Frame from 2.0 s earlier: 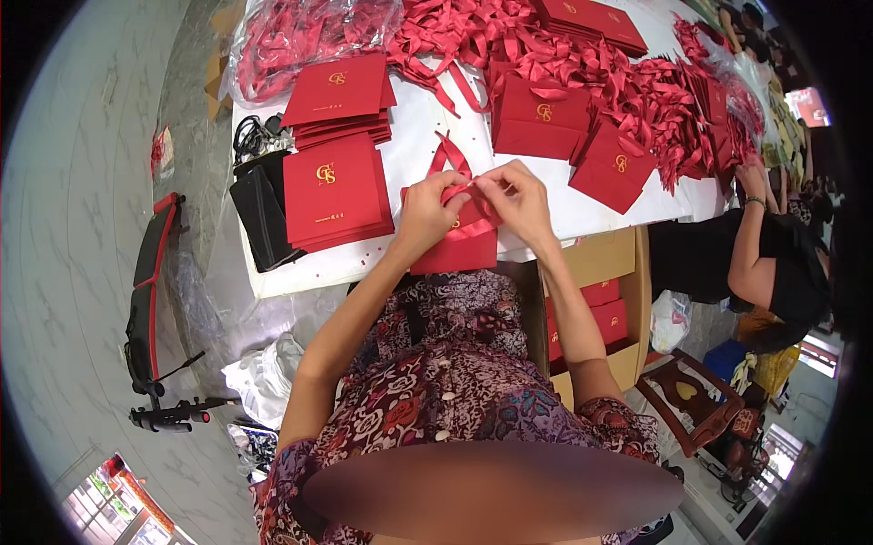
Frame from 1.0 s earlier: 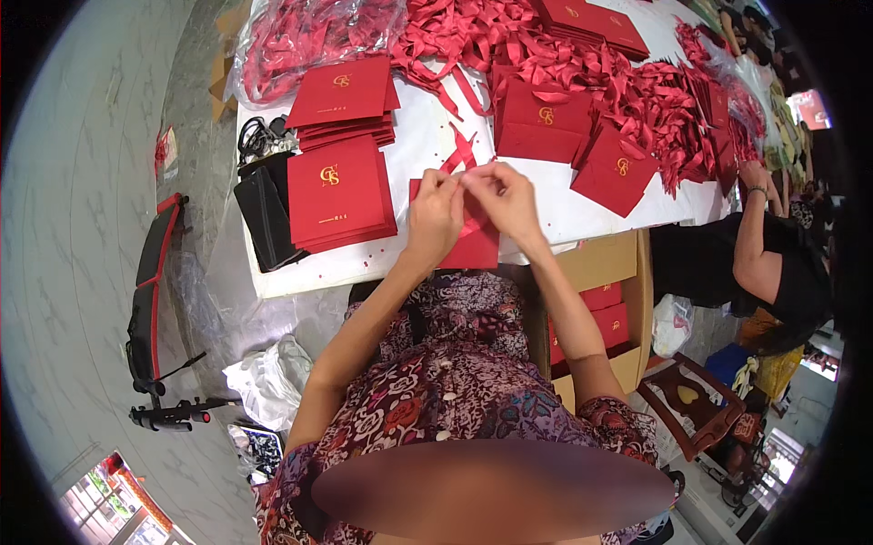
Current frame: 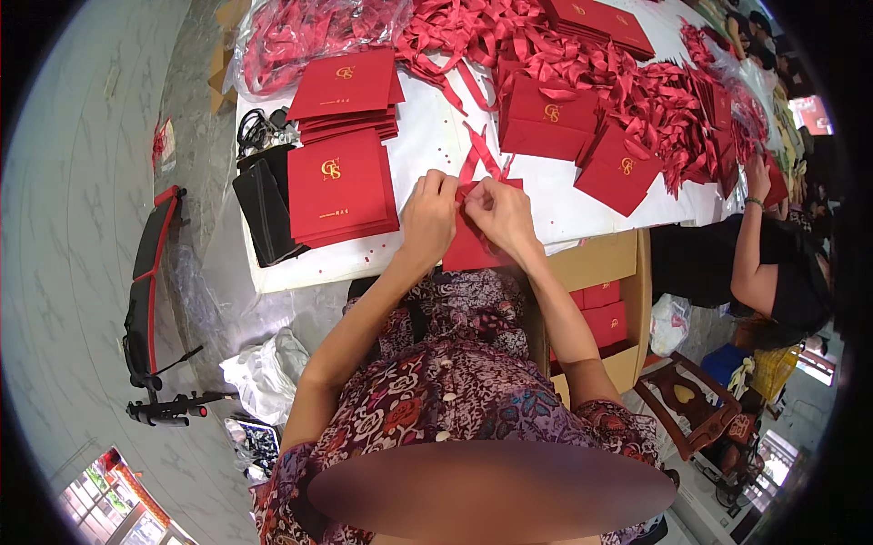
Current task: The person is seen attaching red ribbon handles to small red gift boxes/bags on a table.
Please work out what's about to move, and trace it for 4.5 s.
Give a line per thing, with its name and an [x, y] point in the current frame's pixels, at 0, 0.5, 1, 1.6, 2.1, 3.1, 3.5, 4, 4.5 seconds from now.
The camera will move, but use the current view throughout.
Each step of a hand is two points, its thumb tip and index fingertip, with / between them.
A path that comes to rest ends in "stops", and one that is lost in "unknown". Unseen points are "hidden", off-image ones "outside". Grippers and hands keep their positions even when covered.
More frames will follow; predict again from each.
red paper gift bag with gold logo: [480, 226] [488, 218] [483, 228] [472, 232] [474, 234] [483, 214] [469, 196] [557, 123] [544, 123]
red satin ribbon handle: [484, 236] [510, 191] [488, 241] [481, 232] [481, 229] [498, 193] [471, 154] [562, 91] [551, 96]
left hand: [454, 204]/[455, 185] [450, 188]/[450, 183] [459, 199]/[457, 189] [453, 194]/[452, 187] [453, 172]/[442, 165] [475, 218]/[459, 180] [459, 197]/[440, 170] [480, 168]/[464, 138] [487, 173]/[479, 138]
right hand: [472, 201]/[477, 199] [463, 195]/[470, 192] [476, 177]/[481, 178] [476, 143]/[481, 147] [479, 169]/[492, 172] [510, 117]/[510, 122] [531, 137]/[540, 122] [568, 136]/[600, 121] [546, 142]/[566, 115]

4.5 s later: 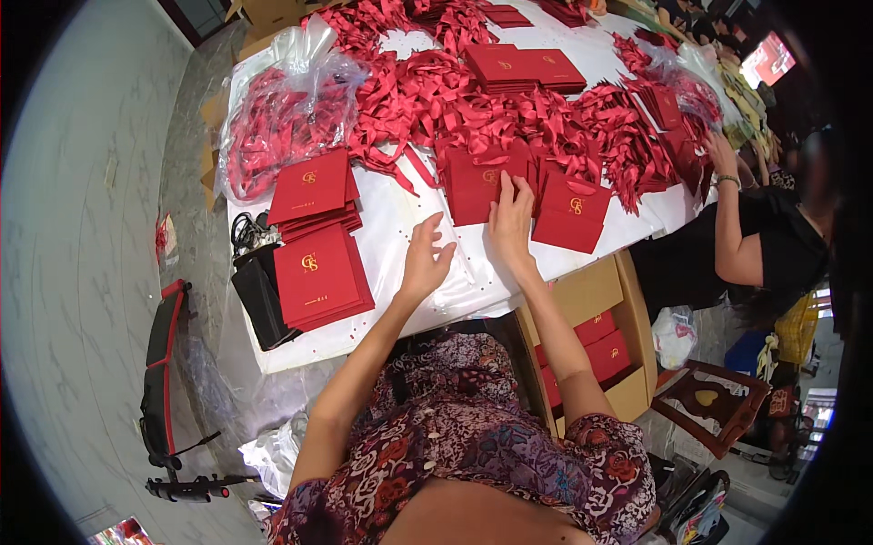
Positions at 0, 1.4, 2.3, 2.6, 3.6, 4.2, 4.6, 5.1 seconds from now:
red paper gift bag with gold logo: [316, 272] [407, 277] [417, 283] [421, 284] [424, 291] [423, 293] [431, 297] [422, 289]
red satin ribbon handle: [400, 177] [416, 200] [453, 263] [477, 290] [504, 277] [498, 293] [458, 277] [462, 252]
left hand: [450, 244]/[438, 214] [442, 315]/[443, 279] [429, 263]/[422, 250] [435, 269]/[419, 240] [430, 265]/[432, 252] [443, 275]/[450, 269] [454, 281]/[447, 274] [431, 252]/[423, 246]
right hand: [499, 203]/[510, 172] [461, 245]/[458, 239] [525, 234]/[518, 236] [477, 251]/[469, 247] [442, 259]/[450, 258] [458, 265]/[460, 273] [456, 232]/[458, 234] [484, 254]/[483, 249]

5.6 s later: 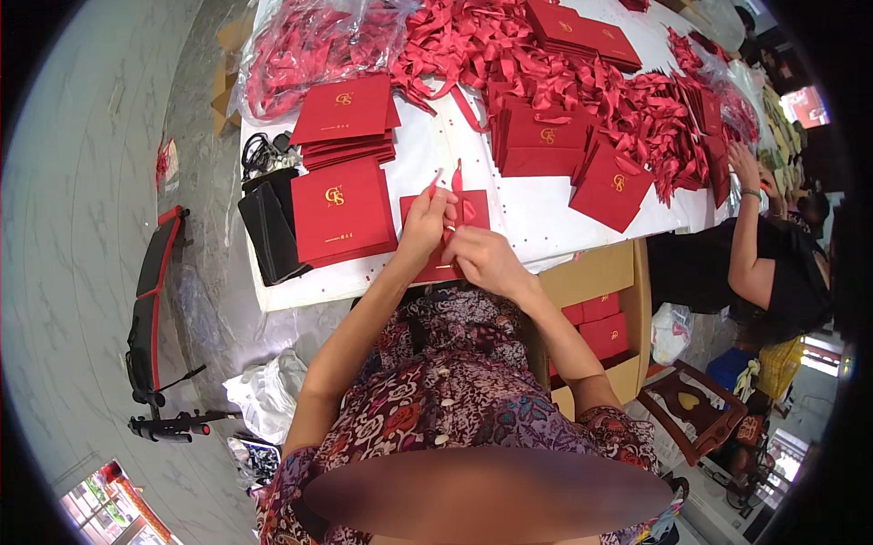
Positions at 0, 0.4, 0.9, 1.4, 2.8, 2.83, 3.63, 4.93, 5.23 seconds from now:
red paper gift bag with gold logo: [446, 236] [446, 236] [459, 240] [472, 248] [478, 249] [478, 249] [465, 259] [475, 234] [483, 241]
red satin ribbon handle: [452, 218] [461, 209] [463, 244] [469, 250] [470, 254] [470, 254] [469, 260] [482, 235] [495, 213]
left hand: [444, 189]/[455, 199] [460, 222]/[460, 211] [447, 227]/[443, 195] [439, 229]/[450, 209] [455, 225]/[456, 212] [455, 224]/[455, 212] [458, 229]/[461, 225] [459, 196]/[443, 174] [473, 253]/[465, 208]
right hand: [461, 250]/[452, 247] [465, 204]/[465, 201] [462, 217]/[465, 215] [467, 224]/[475, 225] [462, 229]/[469, 229] [462, 229]/[469, 229] [459, 211]/[458, 214] [505, 168]/[500, 169] [514, 156]/[512, 159]

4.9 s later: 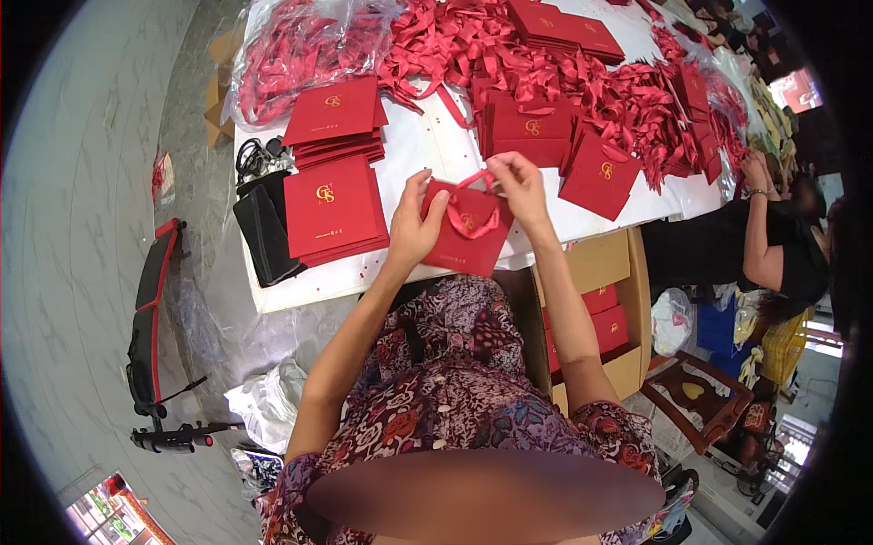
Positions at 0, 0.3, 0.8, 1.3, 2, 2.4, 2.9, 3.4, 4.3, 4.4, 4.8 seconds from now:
red paper gift bag with gold logo: [465, 229] [473, 235] [429, 227] [441, 252] [443, 235] [443, 235] [443, 235] [445, 236] [446, 235] [444, 234] [444, 228]
red satin ribbon handle: [472, 229] [484, 207] [442, 157] [466, 197] [475, 174] [475, 174] [475, 174] [475, 174] [447, 172] [447, 169] [460, 167]
red satin ribbon handle: [450, 105] [450, 105] [450, 105] [449, 108] [448, 196] [455, 203] [397, 203] [468, 234] [460, 238] [455, 241] [478, 234]
left hand: [447, 192]/[431, 171] [464, 248]/[454, 203] [413, 243]/[407, 204] [462, 284]/[459, 238] [453, 202]/[464, 199] [463, 221]/[466, 209] [418, 182]/[427, 181] [461, 218]/[454, 194] [443, 208]/[453, 191] [446, 203]/[452, 189] [464, 207]/[461, 197]
right hand: [491, 162]/[487, 164] [500, 150]/[498, 153] [477, 147]/[480, 133] [464, 133]/[467, 130] [454, 252]/[464, 248] [458, 219]/[462, 208] [519, 206]/[520, 208] [485, 216]/[489, 214] [466, 201]/[470, 200] [459, 200]/[467, 195] [480, 190]/[482, 188]

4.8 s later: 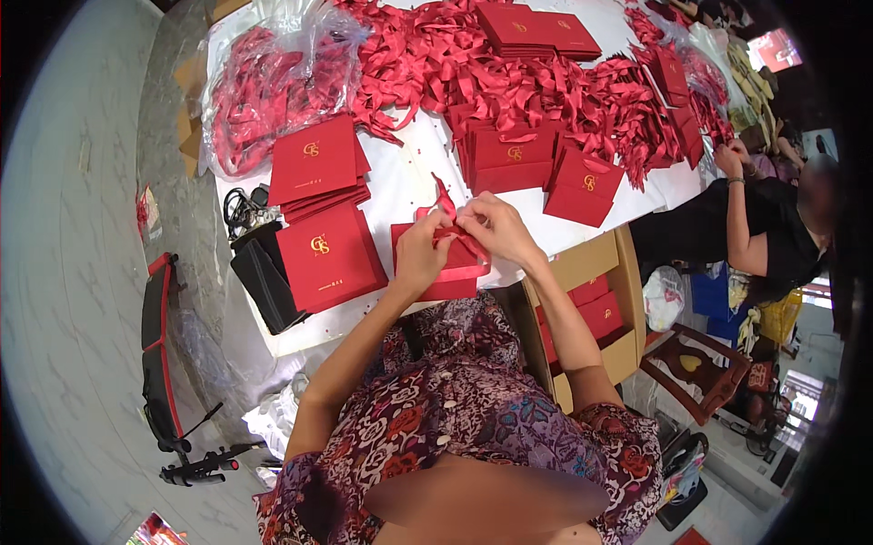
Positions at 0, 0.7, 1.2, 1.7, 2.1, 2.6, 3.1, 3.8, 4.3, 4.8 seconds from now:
red paper gift bag with gold logo: [435, 260] [430, 237] [427, 250] [427, 235] [430, 244] [443, 239] [455, 243] [450, 231] [448, 228] [442, 252]
red satin ribbon handle: [443, 198] [445, 202] [444, 196] [442, 187] [445, 181] [445, 178] [441, 175] [434, 170] [440, 183] [437, 180]
red satin ribbon handle: [468, 264] [470, 251] [449, 229] [440, 221] [442, 229] [453, 224] [455, 235] [452, 221] [443, 227] [434, 231]
left hand: [451, 235]/[447, 225] [453, 236]/[459, 227] [438, 227]/[430, 221] [437, 220]/[426, 208] [441, 221]/[423, 213] [415, 235]/[417, 221] [441, 228]/[425, 216] [430, 229]/[419, 206] [436, 228]/[439, 216] [425, 224]/[422, 221]
right hand: [465, 218]/[467, 215] [468, 229]/[467, 228] [465, 204]/[471, 198] [454, 200]/[461, 194] [447, 217]/[452, 209] [466, 195]/[466, 189] [445, 215]/[446, 206] [450, 221]/[441, 207] [444, 230]/[463, 219] [434, 238]/[444, 222]

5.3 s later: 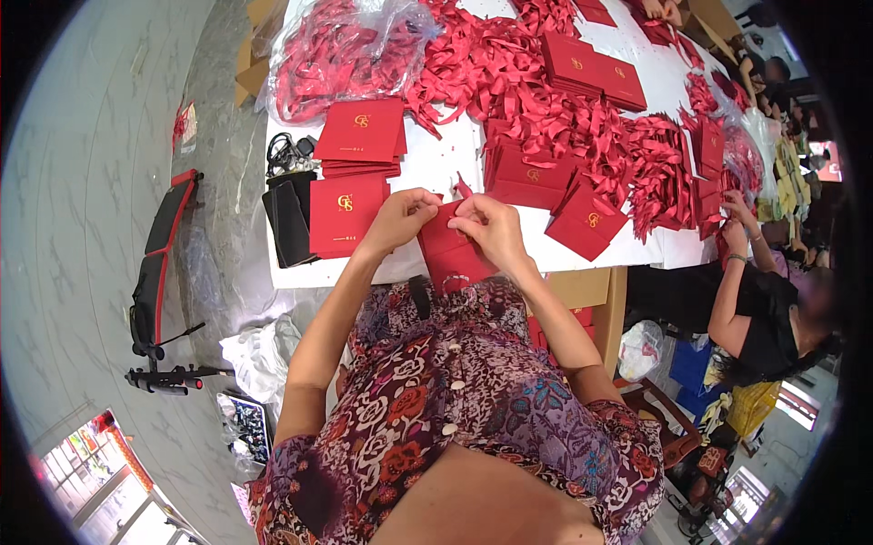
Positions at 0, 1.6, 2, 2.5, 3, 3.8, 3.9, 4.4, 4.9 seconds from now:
red paper gift bag with gold logo: [456, 247] [457, 246] [448, 248] [456, 246] [450, 245] [453, 218] [455, 213] [474, 221] [522, 179]
red satin ribbon handle: [462, 187] hidden hidden hidden hidden [475, 179] [477, 178] [510, 161] [528, 156]
red satin ribbon handle: [460, 234] [468, 243] [471, 251] [469, 244] [470, 234] [471, 217] [471, 215] [490, 189] [526, 171]
left hand: [436, 210]/[440, 211] [449, 228]/[446, 215] [448, 226]/[450, 217] [443, 213]/[437, 210] [445, 209]/[440, 206] [442, 221]/[438, 189] [450, 230]/[447, 196] [465, 219]/[462, 194] [513, 188]/[493, 162]
right hand: [452, 223]/[461, 212] [461, 209]/[462, 207] [452, 215]/[445, 220] [460, 180]/[455, 182] [462, 194]/[460, 195] [493, 160]/[485, 163] [486, 158]/[482, 160] [531, 145]/[532, 136] [522, 223]/[532, 205]

